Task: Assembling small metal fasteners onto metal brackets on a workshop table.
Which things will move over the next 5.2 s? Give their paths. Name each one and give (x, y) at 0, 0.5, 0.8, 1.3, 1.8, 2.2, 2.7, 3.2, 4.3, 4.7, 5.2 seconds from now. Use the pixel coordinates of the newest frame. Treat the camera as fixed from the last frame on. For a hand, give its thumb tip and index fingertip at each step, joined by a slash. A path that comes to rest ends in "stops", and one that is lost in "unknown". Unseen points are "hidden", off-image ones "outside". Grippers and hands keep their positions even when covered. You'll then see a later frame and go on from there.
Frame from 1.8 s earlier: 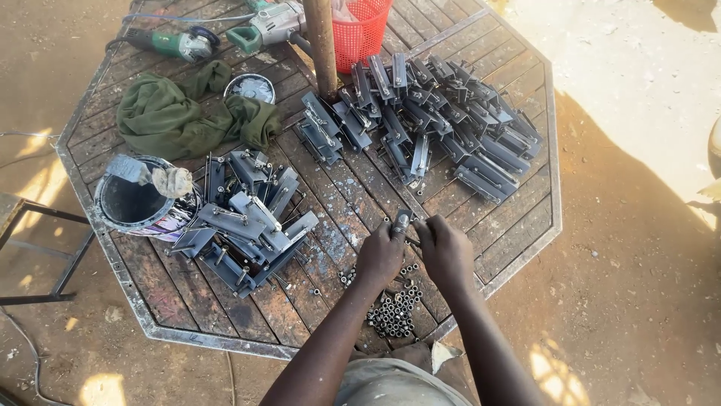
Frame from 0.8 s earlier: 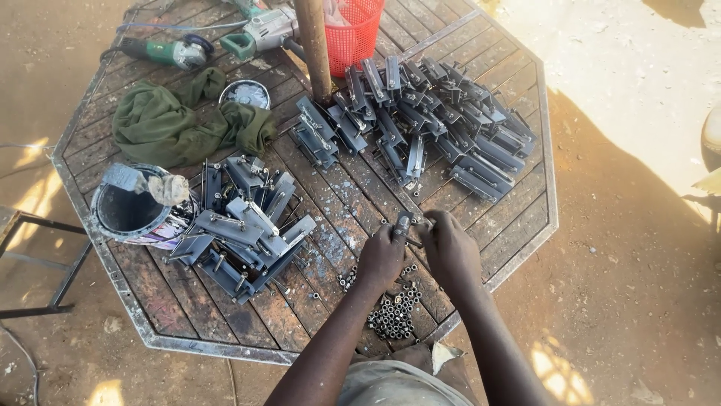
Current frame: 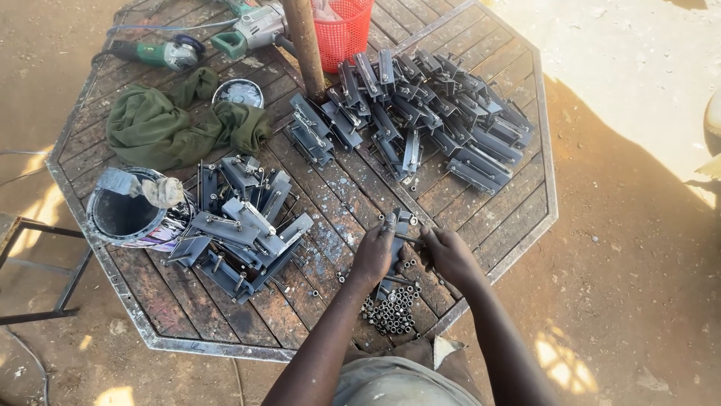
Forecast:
grey metal bracket with bolts: (392, 250) (386, 250) (388, 249) (387, 246) (377, 247) (218, 168) (220, 176) (225, 192) stops
grey metal bracket with bolts: (411, 151) (411, 151) (411, 151) (411, 151) (411, 151) (411, 151) (411, 151) (416, 146) (331, 254) (332, 270) (334, 283)
left hand: (381, 217)/(395, 233) (374, 213)/(387, 235) (374, 217)/(387, 237) (371, 213)/(384, 230) (359, 218)/(372, 229) (232, 172)/(224, 176) (252, 172)/(231, 173) (376, 215)/(369, 212) (309, 222)/(336, 235) (322, 238)/(335, 252) (322, 253)/(331, 263)
right hand: (424, 229)/(418, 249) (404, 247)/(415, 227) (409, 242)/(406, 225) (416, 227)/(412, 228) (404, 212)/(399, 242) (398, 229)/(398, 239) (411, 180)/(415, 184) (411, 156)/(423, 155) (371, 285)/(347, 261) (374, 280)/(354, 272) (366, 294)/(359, 280)

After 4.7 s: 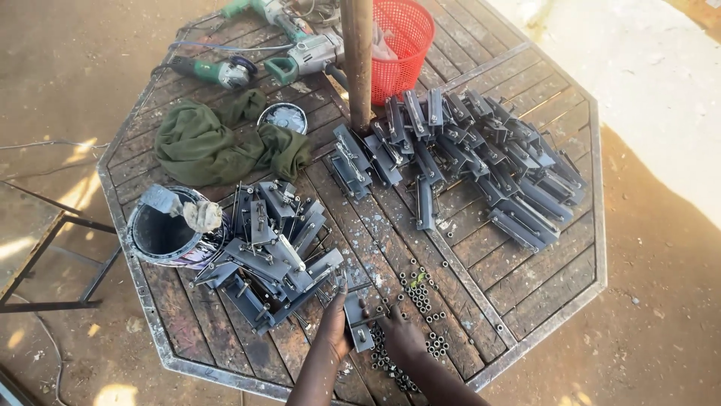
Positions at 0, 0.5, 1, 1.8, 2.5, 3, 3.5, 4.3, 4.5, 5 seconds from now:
grey metal bracket with bolts: (357, 320) (356, 333) (366, 332) (390, 296) (393, 305) (394, 305) (396, 307) stops
small steel hex nut: hidden hidden hidden (429, 319) (428, 327) (433, 330) (437, 333) (439, 331) (435, 327) (437, 333)
left hand: (351, 286)/(363, 302) (348, 300)/(356, 312) (357, 298)/(366, 315) (371, 279)/(379, 283) (380, 281)/(382, 282) (383, 282)/(385, 285) (387, 283)/(390, 285) (392, 277)/(394, 278) (385, 281)/(389, 282) (386, 281)/(390, 283)
right hand: (398, 333)/(377, 320) (387, 344)/(381, 327) (410, 332)/(412, 325) (432, 322)/(435, 317) (425, 328)/(425, 317) (427, 337)/(431, 324) (430, 341)/(430, 322) (441, 315)/(433, 347) (427, 333)/(428, 319) (444, 315)/(436, 334)

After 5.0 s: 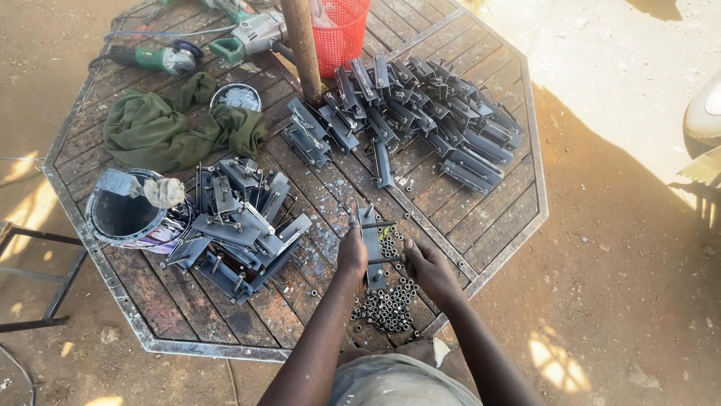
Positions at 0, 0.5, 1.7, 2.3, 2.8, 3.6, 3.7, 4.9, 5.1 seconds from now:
grey metal bracket with bolts: (371, 247) (370, 247) (361, 238) (362, 237) (361, 235) (364, 233) (364, 232) stops
left hand: (354, 225)/(359, 231) (358, 224)/(363, 229) (353, 216)/(364, 230) (344, 217)/(362, 220) (348, 226)/(359, 225) (351, 221)/(362, 219) (351, 221)/(362, 221) (357, 221)/(369, 219) (359, 220)/(371, 220)
right hand: (406, 241)/(401, 260) (396, 260)/(396, 265) (418, 254)/(412, 248) (414, 255)/(405, 247) (397, 263)/(394, 250) (395, 256)/(392, 250) (394, 258)/(391, 249) (399, 257)/(397, 245) (399, 249)/(397, 265)

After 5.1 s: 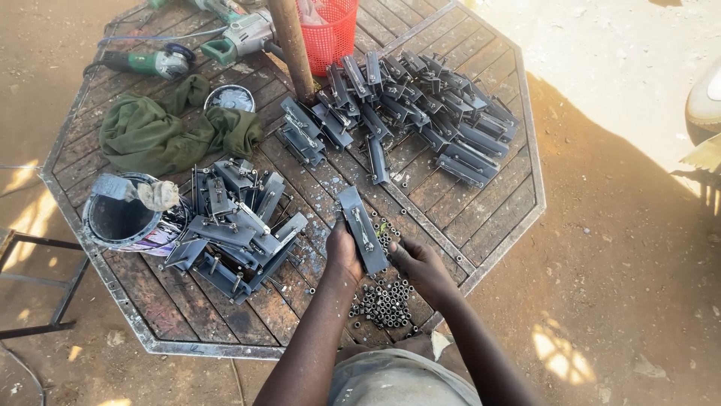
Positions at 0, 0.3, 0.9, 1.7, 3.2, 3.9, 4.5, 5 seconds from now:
grey metal bracket with bolts: (362, 231) (362, 233) (365, 234) (369, 235) (385, 239) (389, 241) (393, 242) (395, 243)
left hand: (351, 218)/(363, 216) (351, 221)/(364, 220) (352, 217)/(367, 221) (360, 221)/(373, 221) (391, 216)/(385, 218) (381, 217)/(400, 226) (387, 216)/(404, 224) (394, 218)/(408, 226)
right hand: (390, 245)/(389, 261) (390, 250)/(388, 266) (389, 270)/(387, 262) (395, 251)/(391, 272) (435, 229)/(427, 218) (421, 229)/(430, 228) (431, 216)/(426, 227) (439, 211)/(423, 240)

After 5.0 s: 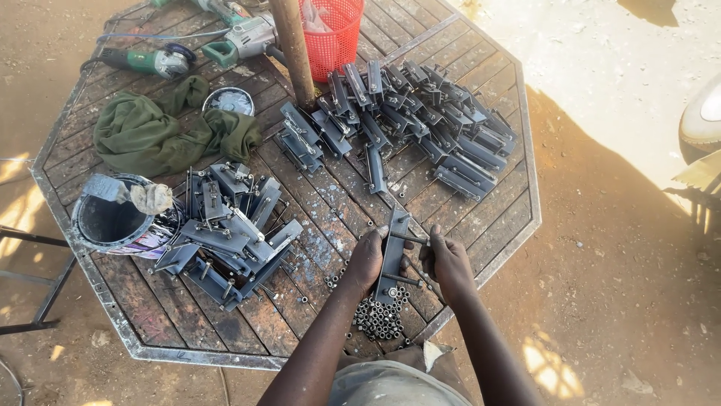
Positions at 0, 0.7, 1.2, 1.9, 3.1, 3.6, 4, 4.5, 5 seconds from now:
left hand: (392, 231)/(406, 239) (390, 230)/(403, 238) (384, 230)/(405, 238) (378, 232)/(387, 243) (389, 230)/(391, 236) (395, 234)/(392, 236) (401, 237)/(401, 240) (396, 238)/(395, 239) (398, 239)/(392, 236)
right hand: (437, 227)/(420, 254) (405, 253)/(409, 249) (445, 244)/(438, 241) (433, 228)/(435, 213) (419, 230)/(421, 222) (417, 234)/(416, 225) (420, 228)/(424, 241) (417, 235)/(417, 221) (425, 223)/(426, 240)

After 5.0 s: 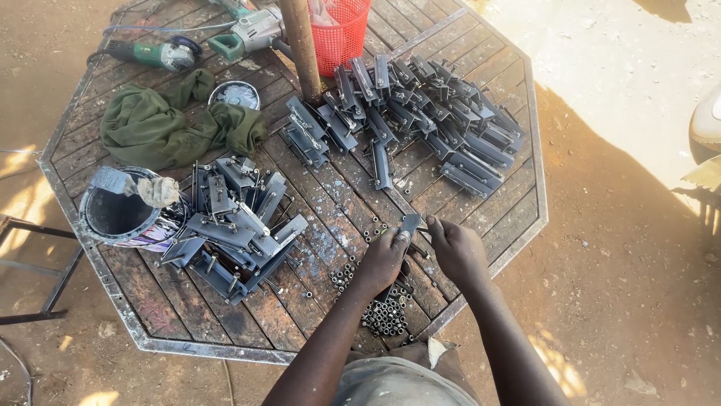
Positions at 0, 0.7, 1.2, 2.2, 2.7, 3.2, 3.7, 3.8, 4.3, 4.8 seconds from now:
grey metal bracket with bolts: (399, 250) (395, 251) (354, 254) (396, 261) (392, 243) (406, 234) (401, 234) (400, 235) (400, 233) (391, 238)
left hand: (403, 235)/(397, 232) (401, 230)/(399, 235) (357, 223)/(360, 226) (380, 247)/(386, 248) (383, 233)/(383, 235) (411, 227)/(401, 231) (402, 229)/(400, 234) (399, 230)/(395, 233) (400, 228)/(399, 235) (386, 233)/(385, 235)
right hand: (430, 219)/(431, 237) (421, 232)/(423, 235) (420, 270)/(417, 264) (418, 227)/(418, 224) (415, 212)/(410, 204) (419, 201)/(429, 219) (421, 207)/(429, 214) (424, 203)/(428, 214) (419, 213)/(420, 216) (401, 219)/(404, 219)

